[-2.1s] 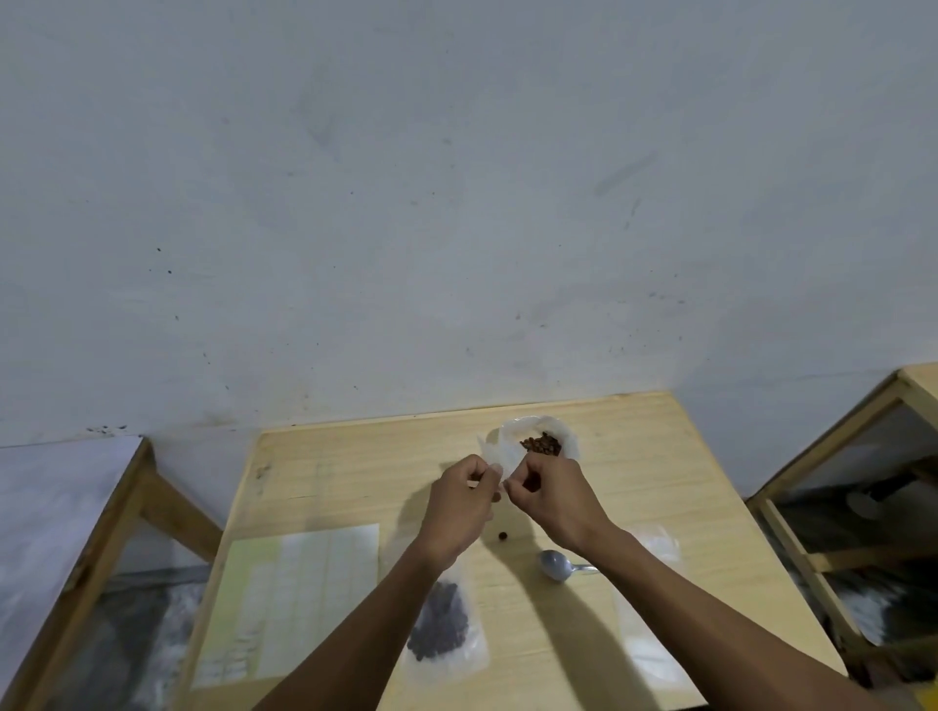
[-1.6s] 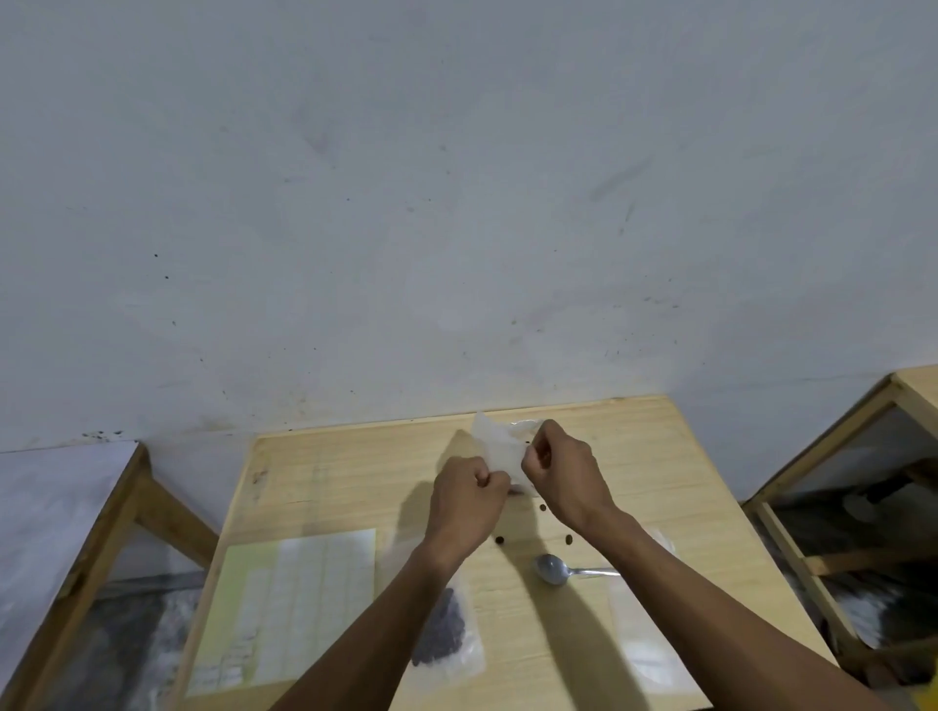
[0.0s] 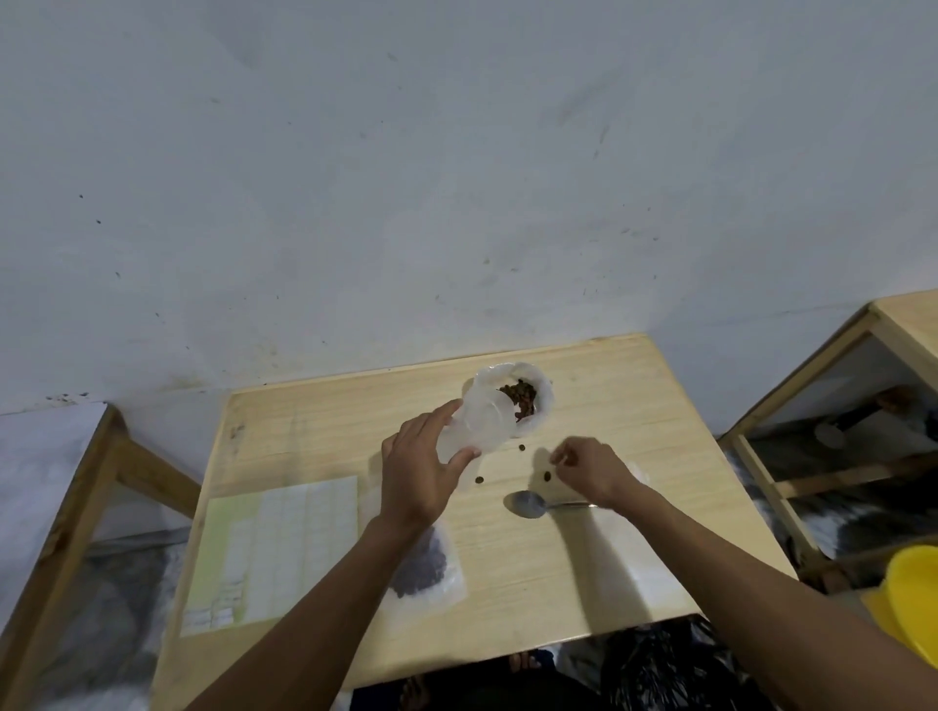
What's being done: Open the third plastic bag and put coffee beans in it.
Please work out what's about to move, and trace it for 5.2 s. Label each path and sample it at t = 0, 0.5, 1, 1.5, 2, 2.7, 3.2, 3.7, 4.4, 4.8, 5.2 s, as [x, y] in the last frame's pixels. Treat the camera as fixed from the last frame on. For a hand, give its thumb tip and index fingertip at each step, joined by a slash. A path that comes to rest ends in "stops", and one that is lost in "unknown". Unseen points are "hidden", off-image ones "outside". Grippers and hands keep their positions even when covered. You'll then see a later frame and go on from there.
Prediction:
metal spoon: [548, 506] [540, 495] [548, 378] [550, 361] [564, 402] [564, 362] [536, 356] [568, 356] [539, 389] [542, 389] [553, 342]
translucent zip pouch: [475, 430] [446, 431] [447, 412] [491, 425] [504, 412] [478, 395] [488, 397] [457, 401] [470, 392] [466, 388] [474, 385]
left hand: [478, 446]/[456, 403] [453, 445]/[423, 405] [456, 420]/[429, 383] [498, 432]/[490, 393] [505, 420]/[495, 381] [481, 408]/[463, 369] [494, 407]/[475, 368] [456, 415]/[435, 377] [466, 403]/[452, 367] [462, 402]/[447, 365] [476, 401]/[455, 363]
right hand: [560, 463]/[554, 464] [577, 487]/[569, 490] [582, 384]/[568, 377] [571, 376]/[560, 366] [580, 410]/[568, 405] [601, 370]/[590, 364] [565, 353]/[551, 353] [599, 365]/[587, 356] [565, 398]/[555, 395] [575, 398]/[564, 395] [592, 349]/[581, 345]

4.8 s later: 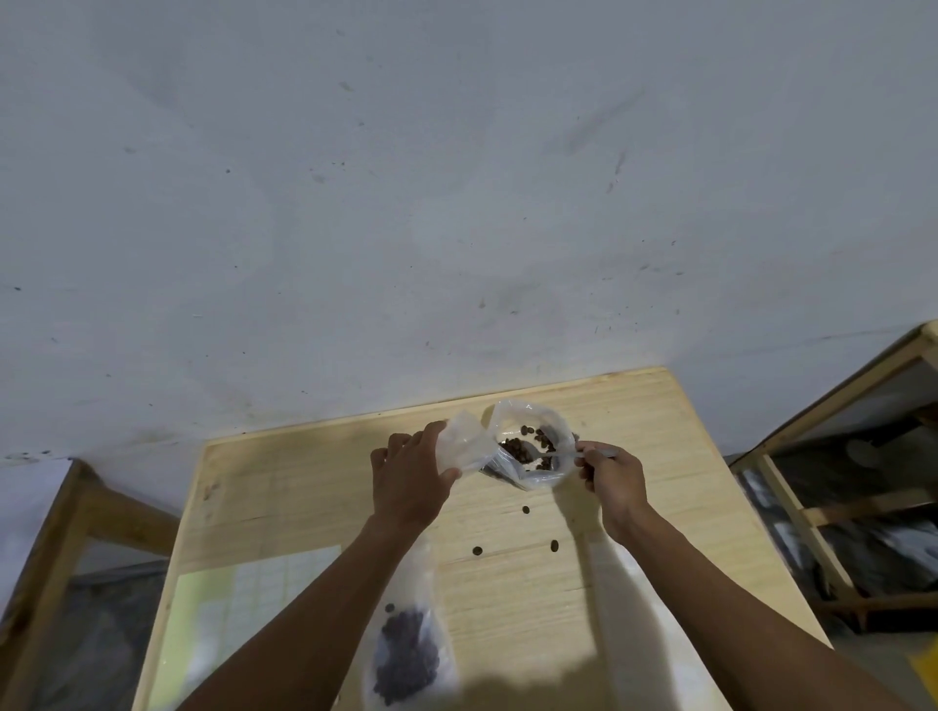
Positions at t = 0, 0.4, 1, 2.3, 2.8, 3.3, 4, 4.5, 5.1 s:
metal spoon: [548, 453] [560, 414] [576, 430] [566, 615] stops
translucent zip pouch: [462, 447] [463, 469] [440, 540] [431, 710] outside outside outside outside outside
left hand: [457, 465]/[440, 420] [472, 469]/[449, 422] [467, 481]/[435, 435] [480, 531]/[452, 491] [443, 499]/[449, 493] [437, 493]/[439, 492] [435, 495]/[451, 502] [437, 506]/[440, 521] [415, 552]/[412, 528]
right hand: [586, 456]/[573, 452] [606, 410]/[592, 406] [629, 418]/[614, 411] [516, 497]/[513, 521] [504, 490]/[504, 504] [480, 491]/[485, 503] [483, 468]/[500, 493] [461, 518]/[464, 521] [465, 493]/[473, 522]

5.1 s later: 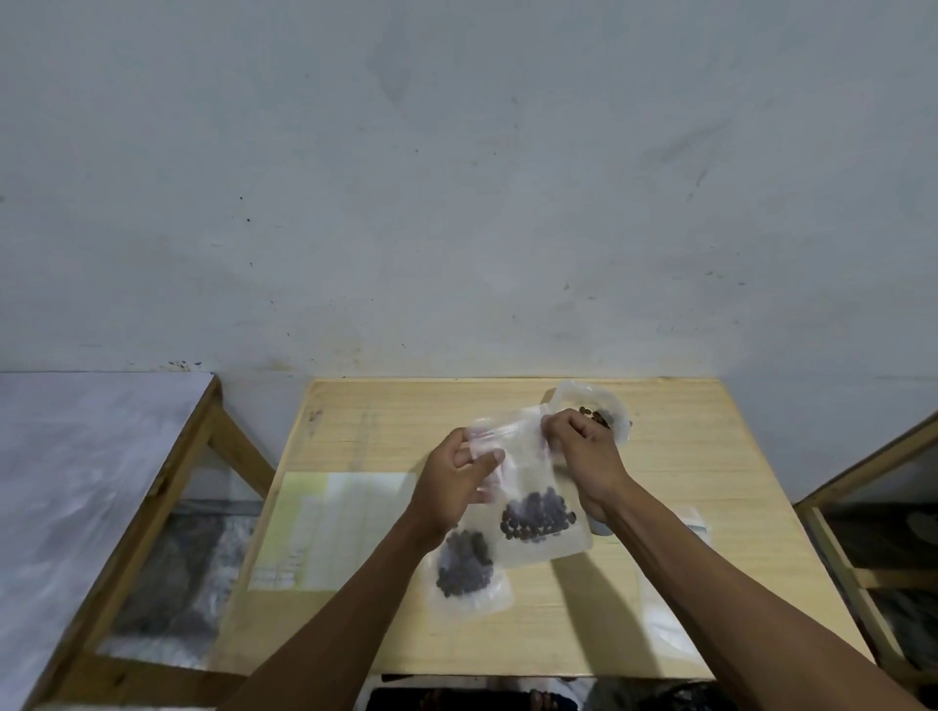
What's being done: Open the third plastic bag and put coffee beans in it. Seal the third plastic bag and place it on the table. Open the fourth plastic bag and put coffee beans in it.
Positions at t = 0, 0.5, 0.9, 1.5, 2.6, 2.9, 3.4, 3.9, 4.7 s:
metal spoon: [602, 528] [602, 528] [602, 528] [640, 522] [621, 521] stops
translucent zip pouch: [528, 487] [459, 516] [455, 540] [473, 541] stops
translucent zip pouch: [674, 594] [674, 594] [674, 594] [674, 594] [721, 444] [634, 417] [560, 391] [558, 409] [559, 442]
left hand: [499, 455]/[495, 441] [449, 515]/[431, 499] [451, 543]/[412, 504] [602, 535]/[609, 529] [654, 447]/[664, 440] [599, 375]/[585, 357] [539, 369]/[536, 376] [548, 395]/[544, 400] [543, 441]/[533, 451]
right hand: [543, 418]/[547, 443] [493, 514]/[487, 494] [489, 537]/[492, 510] [678, 535]/[678, 524] [743, 453]/[728, 436] [654, 429]/[640, 398] [564, 433]/[547, 390] [553, 412]/[543, 416] [578, 430]/[581, 449]

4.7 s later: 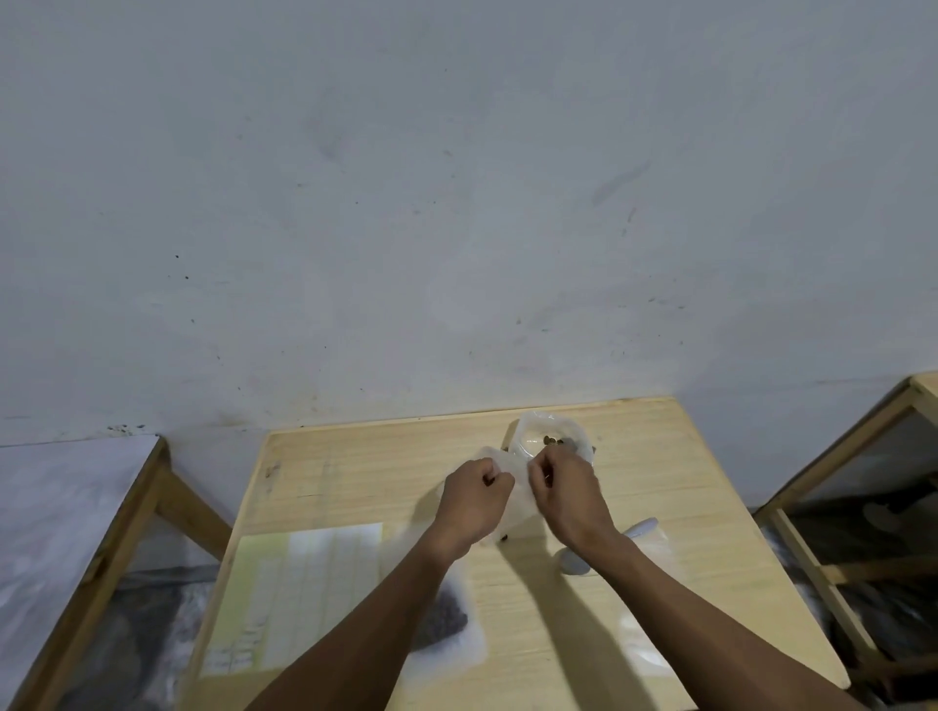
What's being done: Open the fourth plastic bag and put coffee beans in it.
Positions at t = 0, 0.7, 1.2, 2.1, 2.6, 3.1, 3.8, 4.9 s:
metal spoon: [583, 557] [583, 557] [583, 557] [592, 550] [580, 443] [573, 427] [560, 454] [577, 427]
translucent zip pouch: [510, 491] [521, 498] [529, 467] [496, 480] [506, 463] [529, 474] [531, 454] [520, 448]
left hand: [504, 481]/[494, 492] [511, 479]/[516, 471] [535, 480]/[519, 437] [503, 491]/[482, 453] [513, 481]/[500, 450] [525, 499]/[532, 462] [520, 485]/[534, 449] [528, 460]/[513, 423]
right hand: [538, 465]/[542, 485] [553, 452]/[546, 460] [557, 459]/[559, 459] [611, 538]/[608, 536] [623, 468]/[600, 452] [598, 434]/[597, 431] [585, 455]/[570, 464] [618, 404]/[597, 423]

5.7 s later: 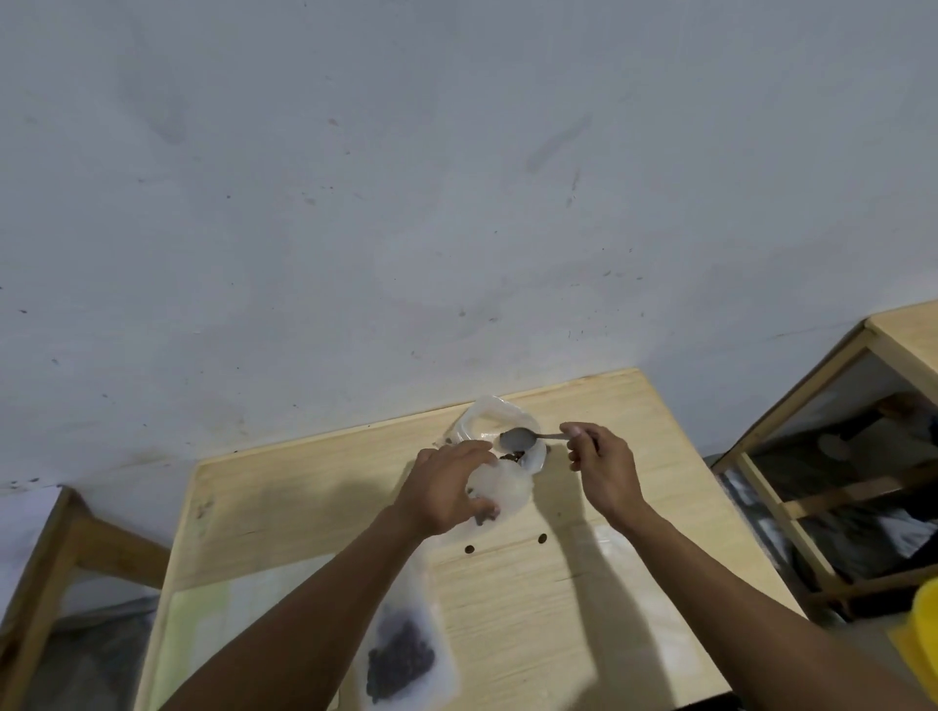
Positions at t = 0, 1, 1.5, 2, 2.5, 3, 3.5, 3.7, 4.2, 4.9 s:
metal spoon: [545, 435] [544, 465] [553, 432] [529, 439] [576, 496] [562, 558] [557, 581] stops
translucent zip pouch: [495, 490] [508, 476] [477, 477] [467, 502] [432, 525] [440, 552] [490, 591] [474, 617] [441, 651] [355, 699]
left hand: [501, 511]/[493, 461] [499, 505]/[495, 456] [489, 485]/[463, 443] [493, 478]/[464, 435] [457, 485]/[420, 457] [463, 489]/[423, 462] [481, 499]/[470, 483] [455, 494]/[461, 505] [440, 515]/[441, 529] [348, 575]/[368, 583]
right hand: [579, 429]/[560, 429] [585, 457]/[564, 466] [610, 415]/[586, 429] [574, 416]/[554, 427] [628, 465]/[606, 482] [609, 513]/[620, 522] [530, 477]/[512, 482] [499, 492]/[502, 513] [465, 519]/[465, 522] [414, 544]/[415, 546]

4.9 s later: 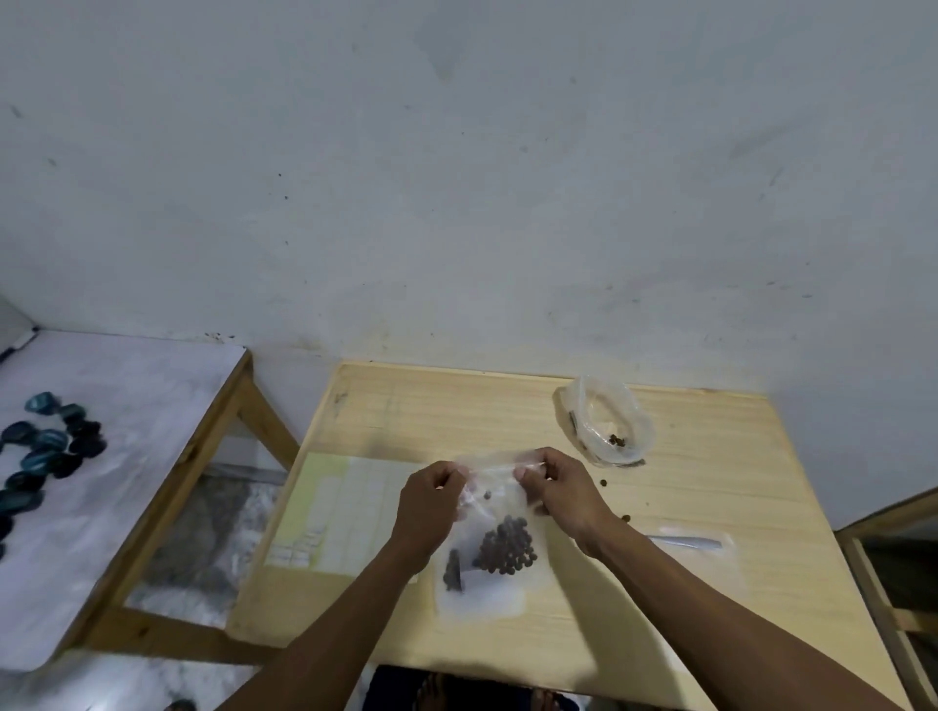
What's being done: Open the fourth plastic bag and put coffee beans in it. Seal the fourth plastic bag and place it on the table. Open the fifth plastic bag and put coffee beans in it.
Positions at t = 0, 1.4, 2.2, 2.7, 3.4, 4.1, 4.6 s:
translucent zip pouch: [495, 528] [519, 539] stops
translucent zip pouch: [701, 586] [714, 616] [702, 461] [621, 405] [604, 418] [612, 424] [609, 427]
left hand: [458, 474]/[473, 487] [688, 606]/[687, 570] [677, 433]/[681, 436] [617, 377]/[618, 388] [596, 424]/[587, 441] [596, 427]/[603, 416] [623, 441]/[605, 390]
right hand: [518, 470]/[518, 473] [726, 609]/[752, 598] [755, 472]/[738, 446] [633, 402]/[621, 398] [609, 438]/[615, 453] [646, 408]/[654, 416] [651, 423]/[669, 438]

